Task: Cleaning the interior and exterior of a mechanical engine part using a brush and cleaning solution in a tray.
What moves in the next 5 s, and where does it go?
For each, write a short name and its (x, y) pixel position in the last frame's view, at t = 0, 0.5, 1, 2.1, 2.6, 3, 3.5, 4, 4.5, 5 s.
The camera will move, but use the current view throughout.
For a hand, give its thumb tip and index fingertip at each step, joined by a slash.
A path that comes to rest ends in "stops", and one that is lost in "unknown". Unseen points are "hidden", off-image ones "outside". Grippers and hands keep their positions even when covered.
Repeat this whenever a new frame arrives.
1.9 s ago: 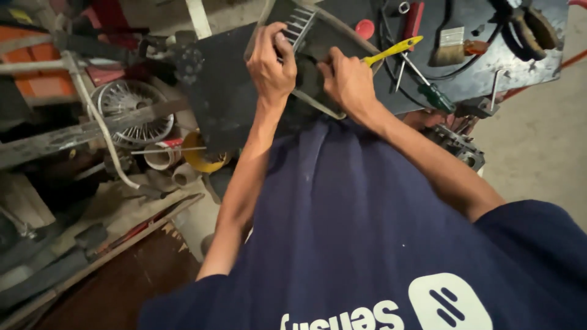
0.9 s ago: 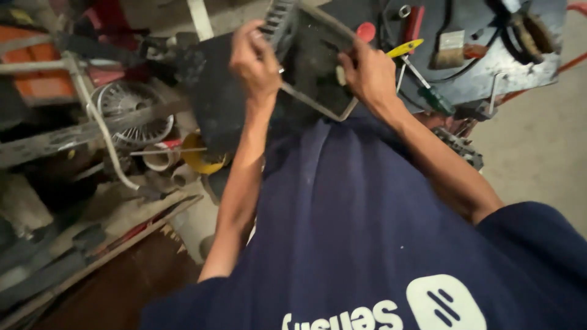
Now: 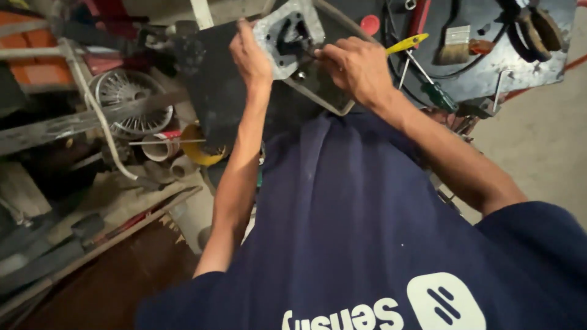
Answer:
gray finned metal cylinder head: (288, 37) (292, 30) (290, 20) (284, 15) (298, 27) (277, 31) (271, 38) (285, 33) (304, 35) (307, 29)
small black scrubbing brush: (310, 53) hidden hidden (311, 55) (327, 56) (370, 28) (351, 30) (307, 68) (314, 73) (317, 47)
left hand: (241, 22)/(263, 21) (252, 39)/(269, 28) (259, 28)/(273, 16) (255, 18)/(268, 4) (263, 27)/(279, 17) (221, 26)/(242, 16) (230, 39)/(245, 25) (228, 45)/(252, 24) (265, 44)/(284, 28) (276, 24)/(290, 19)
right hand: (318, 61)/(324, 58) (300, 53)/(303, 69) (301, 54)/(310, 65) (324, 63)/(332, 70) (334, 61)/(342, 71) (381, 47)/(384, 48) (364, 43)/(369, 26) (319, 83)/(315, 68) (323, 65)/(319, 78) (324, 52)/(323, 38)

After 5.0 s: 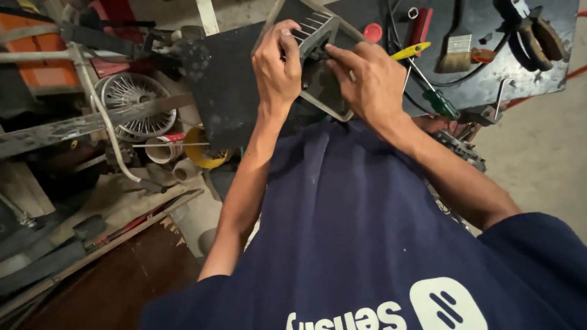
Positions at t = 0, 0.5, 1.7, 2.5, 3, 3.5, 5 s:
gray finned metal cylinder head: (314, 39) (324, 43) (296, 47) (293, 42) (289, 36) (280, 46) (289, 31)
small black scrubbing brush: (323, 55) (348, 54) (332, 22) (319, 49) (316, 65) (334, 59) (304, 62)
left hand: (283, 33)/(297, 28) (297, 33)/(310, 32) (250, 35)/(277, 33) (241, 37)/(269, 31) (235, 38)/(256, 26) (226, 49)/(249, 35) (227, 28)/(258, 14)
right hand: (330, 60)/(329, 47) (350, 57)/(350, 46) (340, 32)/(341, 28) (322, 51)/(325, 50) (328, 79)/(331, 73) (346, 68)/(347, 60) (312, 65)/(318, 70)

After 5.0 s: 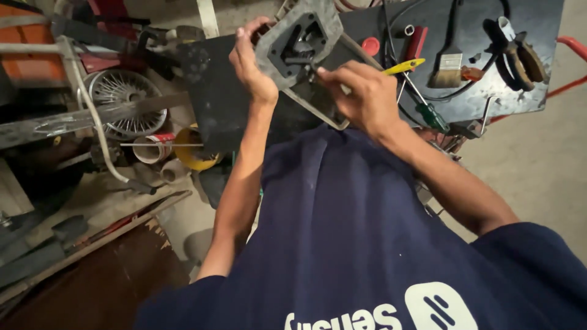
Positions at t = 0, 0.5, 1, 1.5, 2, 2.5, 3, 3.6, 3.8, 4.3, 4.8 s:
gray finned metal cylinder head: (298, 41) (313, 43) (320, 52) (254, 59) (276, 67) (294, 77) (289, 71) (303, 68) (303, 67) (307, 63) (281, 55)
small black scrubbing brush: (316, 73) (328, 76) (337, 77) (365, 83) (492, 51) (466, 61) stops
yellow-handled paintbrush: (391, 71) (391, 71) (391, 71) (391, 71) (391, 71) (391, 71) (354, 62) (349, 52) (340, 56) (350, 51) (350, 88)
left hand: (237, 35)/(268, 23) (282, 40)/(298, 34) (297, 51)/(308, 41) (206, 63)/(225, 52) (251, 65)/(260, 59) (289, 81)/(289, 84) (288, 85)/(279, 82) (311, 91)/(291, 59) (311, 88)/(290, 53) (314, 85)/(291, 53) (288, 68)/(273, 49)
right hand: (320, 76)/(324, 81) (324, 73)/(332, 75) (331, 83)/(344, 77) (367, 95)/(363, 81) (483, 58)/(483, 45) (431, 62)/(433, 66) (346, 73)/(354, 64) (329, 58)/(328, 51) (317, 61)/(317, 52) (327, 47)/(325, 44) (356, 75)/(366, 77)

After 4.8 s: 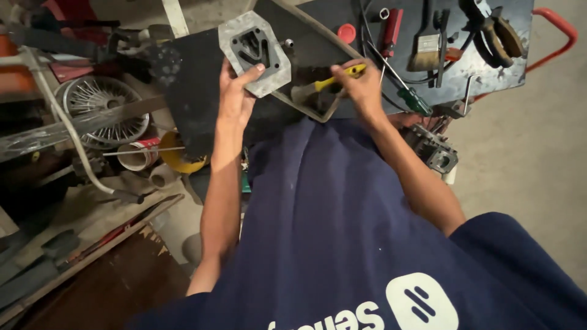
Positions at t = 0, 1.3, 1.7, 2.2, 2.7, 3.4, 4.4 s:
gray finned metal cylinder head: (254, 53) (260, 63) (264, 63) (269, 63) stops
yellow-handled paintbrush: (327, 82) (339, 81) stops
green-handled screwdriver: (405, 88) (321, 104) (312, 106) stops
left hand: (262, 67)/(245, 47) (278, 80)/(222, 26) (280, 80)/(227, 26) (284, 78)/(232, 27) (284, 77)/(234, 27) (282, 76)/(233, 29) (282, 75)/(239, 30)
right hand: (333, 68)/(344, 68) (340, 132)/(331, 103) (324, 133)/(319, 106) (322, 133)/(317, 106) stops

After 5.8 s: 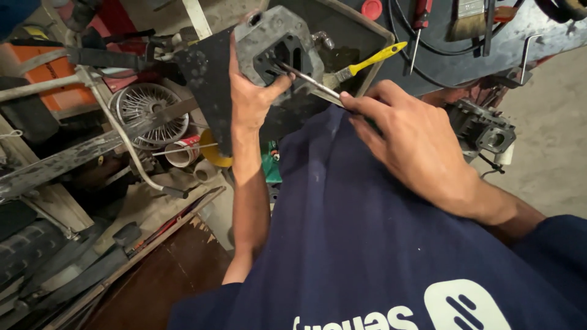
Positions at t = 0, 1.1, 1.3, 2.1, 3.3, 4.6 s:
gray finned metal cylinder head: (277, 51) (262, 41) (262, 45) (261, 45) (274, 50) (267, 49)
left hand: (293, 70)/(251, 21) (287, 61)/(251, 10) (285, 68)/(250, 13) (283, 72)/(266, 43) (292, 75)/(263, 37) (285, 74)/(266, 47)
right hand: (353, 122)/(345, 96) (355, 109)/(339, 98) (351, 111)/(339, 101) (355, 110)/(336, 99) (358, 108)/(337, 97) (348, 111)/(331, 97)

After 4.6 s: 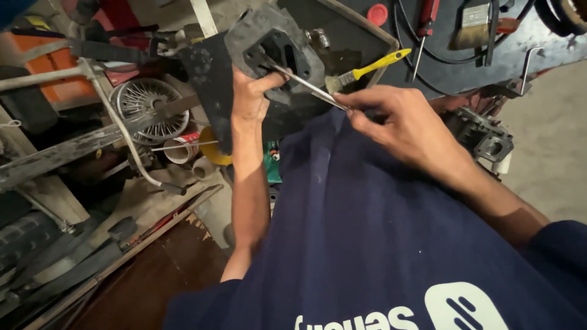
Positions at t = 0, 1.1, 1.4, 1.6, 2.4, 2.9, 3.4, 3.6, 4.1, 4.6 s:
gray finned metal cylinder head: (273, 50) (291, 43) (283, 43) (273, 45) (291, 40) (290, 41) (278, 47) (276, 46) (290, 39) (296, 36)
green-handled screwdriver: (334, 101) (329, 74) (333, 76) (349, 77) (418, 61) (413, 63) (400, 66) (396, 59) (451, 33) (451, 1)
left hand: (290, 76)/(272, 48) (307, 65)/(274, 33) (299, 60)/(260, 26) (287, 58)/(247, 29) (273, 53)/(309, 29) (292, 59)/(302, 30) (265, 48)/(254, 38) (280, 52)/(257, 27) (302, 43)/(284, 23) (312, 46)/(278, 7)
right hand: (352, 115)/(335, 100) (342, 96)/(336, 77) (347, 95)/(339, 76) (359, 96)/(347, 74) (428, 76)/(424, 57) (421, 75)/(415, 57) (403, 79)/(401, 60) (398, 79)/(398, 57) (447, 49)/(453, 30) (466, 11)/(470, 2)

